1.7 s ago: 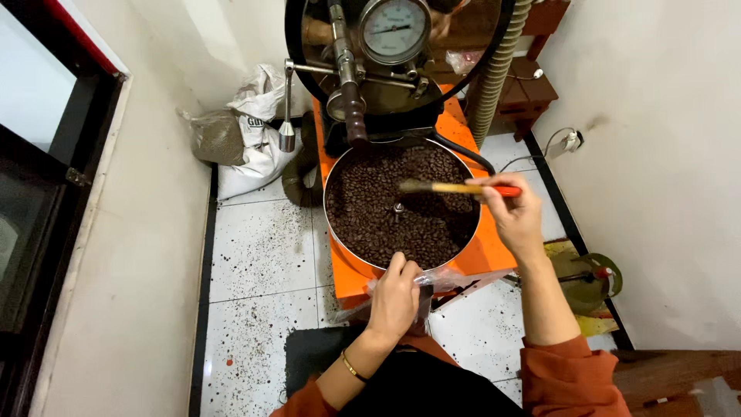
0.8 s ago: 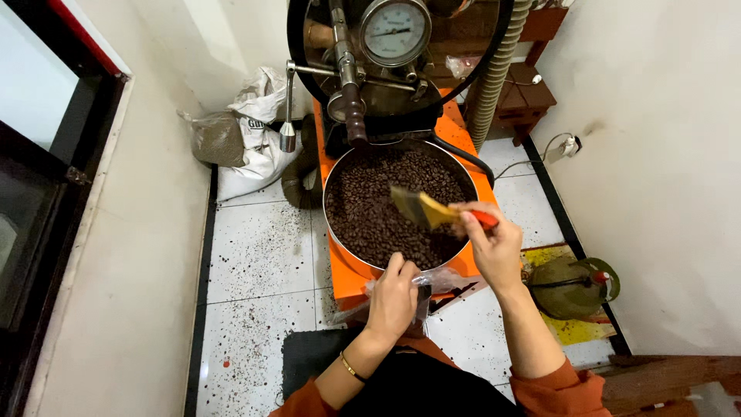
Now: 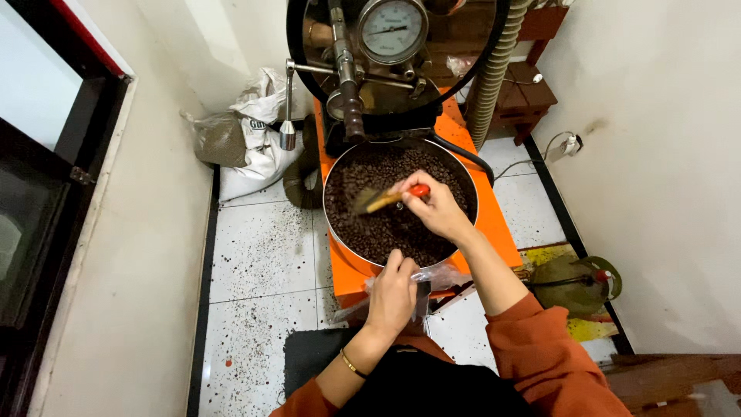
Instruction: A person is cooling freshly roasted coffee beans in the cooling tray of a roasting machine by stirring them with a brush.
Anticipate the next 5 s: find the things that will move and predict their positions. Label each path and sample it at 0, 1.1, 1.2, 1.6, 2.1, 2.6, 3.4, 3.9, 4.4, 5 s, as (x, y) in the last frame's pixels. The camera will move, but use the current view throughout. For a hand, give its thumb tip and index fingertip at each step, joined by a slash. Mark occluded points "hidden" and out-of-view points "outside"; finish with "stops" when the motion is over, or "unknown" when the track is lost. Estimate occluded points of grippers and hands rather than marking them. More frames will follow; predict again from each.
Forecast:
paintbrush with yellow and red handle: (386, 200) (440, 194) (441, 205) (436, 225) (412, 229) (405, 192) (441, 179) (385, 209) (444, 216) (427, 226)
right hand: (400, 197)/(400, 193) (444, 206)/(449, 198) (448, 217)/(453, 209) (449, 229)/(448, 225) (448, 213)/(443, 212) (431, 178)/(429, 178) (443, 194)/(445, 189) (401, 207)/(398, 202) (469, 213)/(467, 210) (425, 240)/(430, 234)

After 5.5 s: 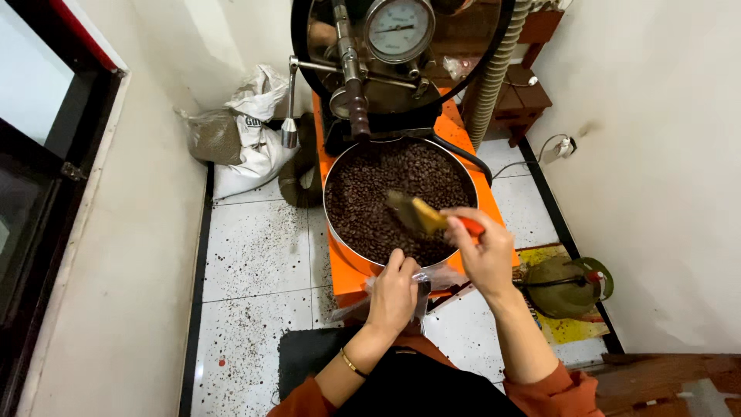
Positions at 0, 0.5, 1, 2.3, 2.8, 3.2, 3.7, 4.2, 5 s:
paintbrush with yellow and red handle: (431, 217) (398, 180) (405, 217) (433, 230) (392, 224) (415, 183) (457, 183) (419, 229) (395, 198)
right hand: (450, 220)/(444, 214) (410, 192)/(410, 185) (425, 219)/(422, 218) (462, 222)/(450, 228) (407, 228)/(411, 213) (430, 188)/(438, 177) (463, 198)/(460, 196) (427, 239)/(423, 239) (421, 191)/(419, 192)

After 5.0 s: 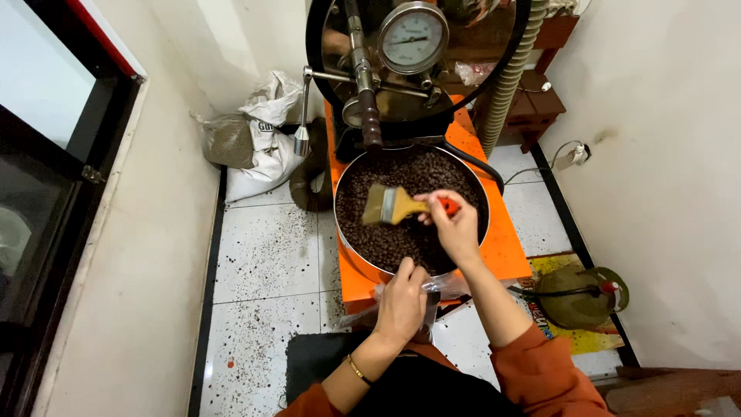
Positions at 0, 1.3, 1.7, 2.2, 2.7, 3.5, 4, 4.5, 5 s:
paintbrush with yellow and red handle: (405, 205) (441, 224) (436, 237) (433, 177) (399, 217) (462, 197) (432, 238) (461, 217) (422, 186)
right hand: (431, 199)/(429, 200) (443, 242)/(443, 239) (455, 247)/(448, 241) (445, 190)/(444, 181) (420, 207)/(421, 201) (474, 211)/(477, 202) (432, 256)/(434, 247) (484, 222)/(474, 214) (442, 188)/(436, 182)

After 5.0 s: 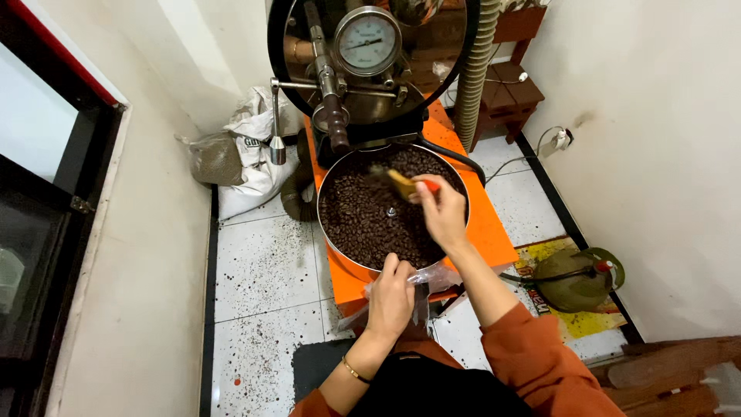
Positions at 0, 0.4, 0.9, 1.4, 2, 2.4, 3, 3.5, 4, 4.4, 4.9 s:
paintbrush with yellow and red handle: (402, 183) (378, 218) (433, 214) (431, 214) (408, 233) (376, 217) (424, 221) (437, 184) (371, 184) (382, 215) (438, 217)
right hand: (421, 183)/(416, 179) (399, 213)/(393, 214) (462, 208)/(450, 207) (437, 222)/(439, 217) (431, 222)/(423, 227) (390, 216)/(392, 208) (438, 208)/(436, 205) (443, 190)/(442, 183) (386, 194)/(383, 182) (401, 209)/(393, 196) (455, 196)/(450, 193)

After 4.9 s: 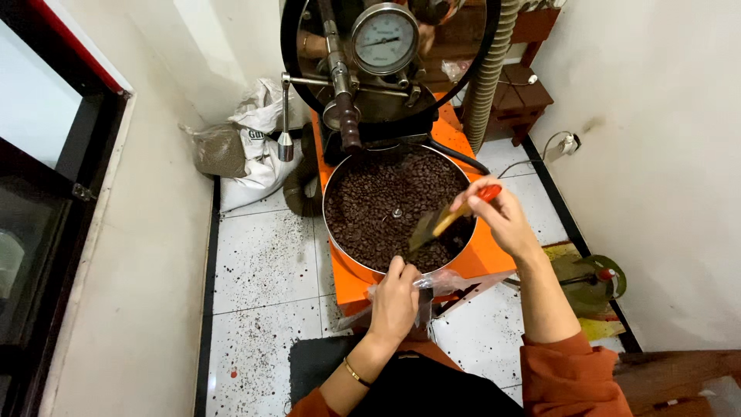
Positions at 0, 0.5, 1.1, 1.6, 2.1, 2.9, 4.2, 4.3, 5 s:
paintbrush with yellow and red handle: (447, 220) (435, 209) (429, 218) (399, 217) (441, 198) (384, 208) (433, 233) (429, 238) (453, 221)
right hand: (465, 199)/(460, 196) (439, 215)/(444, 210) (456, 207)/(448, 209) (414, 207)/(413, 206) (466, 184)/(460, 187) (401, 204)/(404, 202) (442, 243)/(445, 243) (439, 248)/(442, 249) (476, 234)/(467, 227)

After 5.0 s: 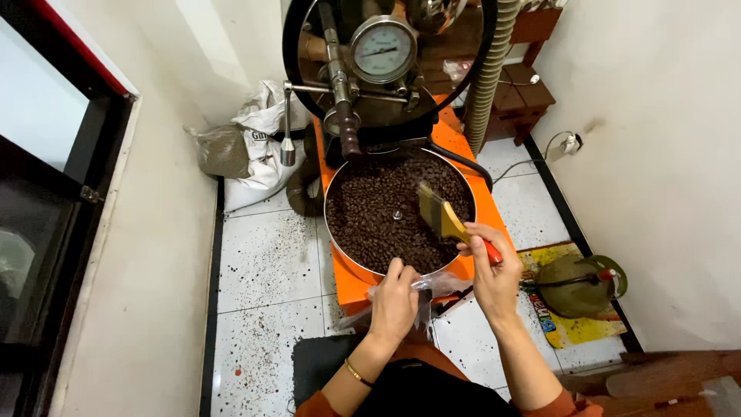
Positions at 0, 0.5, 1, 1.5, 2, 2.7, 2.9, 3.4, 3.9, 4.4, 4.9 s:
paintbrush with yellow and red handle: (453, 224) (467, 229) (460, 205) (396, 191) (402, 231) (438, 207) (432, 224) (433, 212) (396, 184) (396, 222) (454, 222)
right hand: (474, 237)/(466, 230) (513, 246)/(494, 240) (468, 228)/(469, 214) (406, 212)/(401, 203) (430, 246)/(418, 243) (441, 224)/(439, 215) (431, 243)/(433, 233) (449, 221)/(445, 214) (409, 193)/(407, 187) (418, 229)/(411, 226) (478, 229)/(470, 230)

